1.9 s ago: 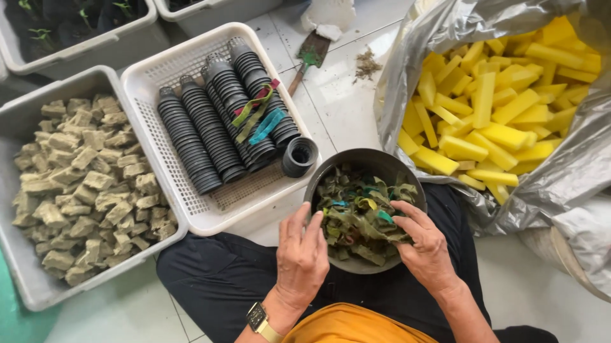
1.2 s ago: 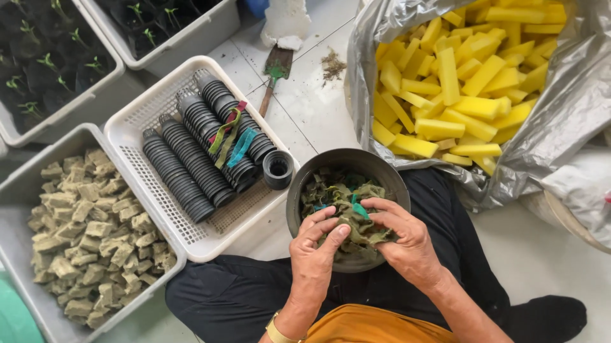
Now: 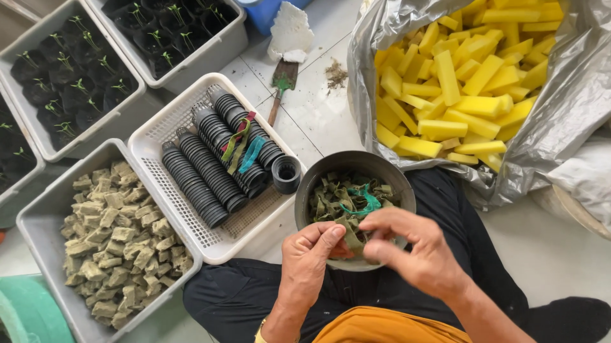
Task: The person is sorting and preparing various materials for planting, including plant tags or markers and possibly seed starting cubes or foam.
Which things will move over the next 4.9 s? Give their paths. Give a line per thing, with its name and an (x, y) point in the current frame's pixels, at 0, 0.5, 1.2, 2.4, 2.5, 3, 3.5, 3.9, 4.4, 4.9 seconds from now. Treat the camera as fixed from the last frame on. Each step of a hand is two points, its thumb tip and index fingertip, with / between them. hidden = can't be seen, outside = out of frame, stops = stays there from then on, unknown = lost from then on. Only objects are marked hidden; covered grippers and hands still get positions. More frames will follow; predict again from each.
olive green fabric strip: (351, 238) (344, 235) (343, 239) (346, 253) (340, 247) (340, 236) (334, 236) (323, 239) (323, 235) (338, 254)
left hand: (337, 230)/(345, 232) (347, 241)/(355, 244) (326, 236)/(340, 237) (345, 257)/(352, 264) (340, 252)/(348, 261) (343, 251)/(343, 248) (333, 245)/(336, 242) (331, 253)/(334, 243) (328, 250)/(328, 240) (330, 261)/(338, 261)
right hand: (371, 243)/(368, 231) (360, 246)/(361, 234) (375, 240)/(373, 222) (391, 221)/(383, 225) (383, 231)/(378, 225) (357, 250)/(357, 242) (358, 252)/(359, 236) (370, 243)/(368, 232) (349, 254)/(348, 245) (346, 250)/(338, 231)

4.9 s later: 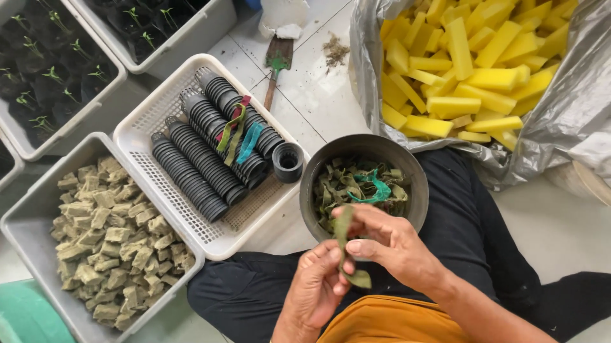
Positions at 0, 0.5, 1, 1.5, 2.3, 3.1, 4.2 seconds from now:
olive green fabric strip: (344, 244) (359, 264) (356, 258) (357, 255) (359, 258) (351, 263) (349, 266)
left hand: (334, 250)/(343, 250) (353, 257)/(364, 263) (348, 254)/(357, 241) (349, 259)/(361, 242) (354, 259)/(364, 240) (345, 265)/(357, 239) (337, 261)/(357, 237)
right hand: (353, 241)/(343, 221) (363, 246)/(345, 214) (367, 243)/(362, 218) (389, 221)/(388, 213) (366, 243)/(367, 237) (365, 236)/(363, 233) (359, 253)/(357, 235)

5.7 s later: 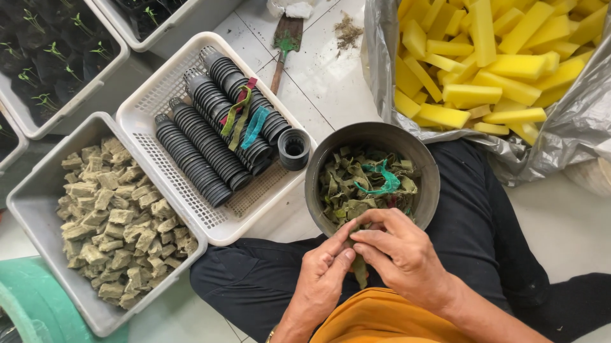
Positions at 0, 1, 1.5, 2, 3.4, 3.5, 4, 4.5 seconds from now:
olive green fabric strip: (357, 259) (333, 228) (339, 232) (328, 227) (332, 222) (334, 225) (361, 249) (364, 262)
left hand: (351, 252)/(355, 220) (334, 239)/(330, 214) (342, 239)/(339, 219) (335, 237)/(325, 214) (330, 225)/(337, 219) (335, 228)/(343, 226) (362, 252)/(361, 236) (364, 267)/(366, 237)
right hand: (361, 244)/(358, 232) (363, 242)/(362, 227) (353, 246)/(352, 234) (357, 242)/(359, 229) (367, 234)/(360, 225) (368, 232)/(366, 217) (370, 229)/(370, 222) (373, 224)/(372, 218)

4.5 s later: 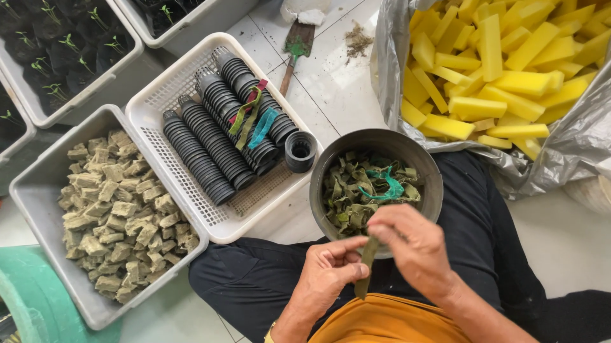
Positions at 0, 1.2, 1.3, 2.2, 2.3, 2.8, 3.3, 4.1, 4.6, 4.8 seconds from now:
olive green fabric strip: (367, 264) (363, 272) (351, 257) (272, 186) (254, 153) (258, 120) stops
olive green fabric strip: hidden hidden hidden hidden hidden hidden (383, 217) (370, 224) (359, 226) (357, 222)
left hand: (365, 269)/(368, 240) (357, 279)/(363, 253) (350, 262)/(353, 241) (279, 191)/(278, 181) (255, 156)/(253, 144) (251, 140)/(256, 125) (343, 236)/(350, 224) (362, 231)/(366, 228) (351, 228)/(357, 233) (349, 226)/(356, 227)
right hand: (376, 227)/(375, 222) (388, 220)/(384, 222) (396, 215)/(392, 215) (355, 259)/(358, 261) (361, 253)/(363, 254) (412, 216)/(410, 210) (398, 225)/(399, 222) (381, 240)/(382, 226) (407, 221)/(408, 219) (381, 237)/(384, 227)

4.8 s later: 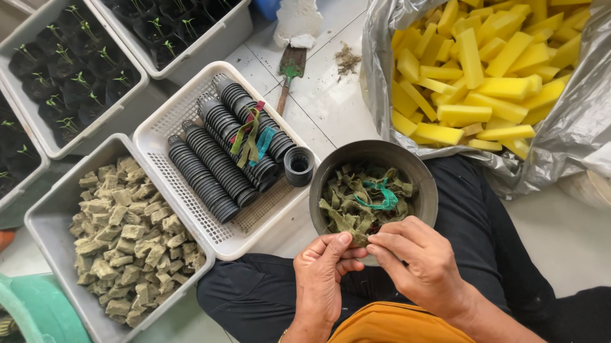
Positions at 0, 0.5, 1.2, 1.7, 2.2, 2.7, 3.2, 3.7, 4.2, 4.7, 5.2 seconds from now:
olive green fabric strip: (351, 232) (360, 243) (372, 253) (353, 234) (343, 230) (341, 231) (361, 249) (359, 256) (354, 241) (359, 249) (360, 254)
left hand: (345, 236)/(351, 237) (354, 249)/(349, 238) (364, 263)/(363, 252) (352, 249)/(345, 231) (343, 242)/(338, 230) (336, 243)/(331, 232) (360, 258)/(357, 249) (358, 266)/(362, 251) (347, 255)/(348, 237) (351, 263)/(352, 246) (352, 273)/(356, 256)
right hand: (374, 245)/(376, 235) (375, 244)/(377, 246) (379, 235)/(381, 235) (365, 259)/(369, 252) (360, 259)/(358, 247) (387, 221)/(392, 219) (365, 248)/(367, 242) (364, 258)/(359, 244) (366, 254)/(369, 240) (384, 231)/(381, 230) (395, 218)/(395, 218)

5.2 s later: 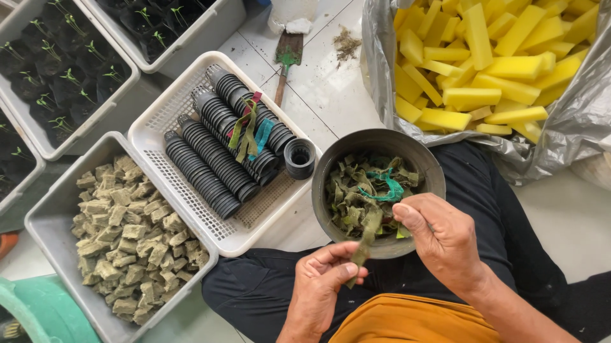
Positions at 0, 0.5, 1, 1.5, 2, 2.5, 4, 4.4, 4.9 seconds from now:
olive green fabric strip: (364, 248) (360, 251) (361, 256) (362, 248) (358, 257) (363, 243) (365, 269) (355, 255) (360, 257)
left hand: (355, 268)/(360, 250) (354, 252)/(354, 246) (356, 255)/(363, 246) (353, 255)/(356, 247) (354, 264)/(363, 247) (359, 259)/(361, 243) (364, 260)/(360, 242) (353, 250)/(350, 231) (357, 256)/(351, 230)
right hand: (398, 212)/(399, 211) (372, 247)/(374, 245) (377, 231)/(378, 226) (387, 222)/(383, 220) (388, 222)/(384, 217) (367, 241)/(365, 245) (384, 228)/(379, 225) (369, 244)/(366, 229) (380, 228)/(380, 225)

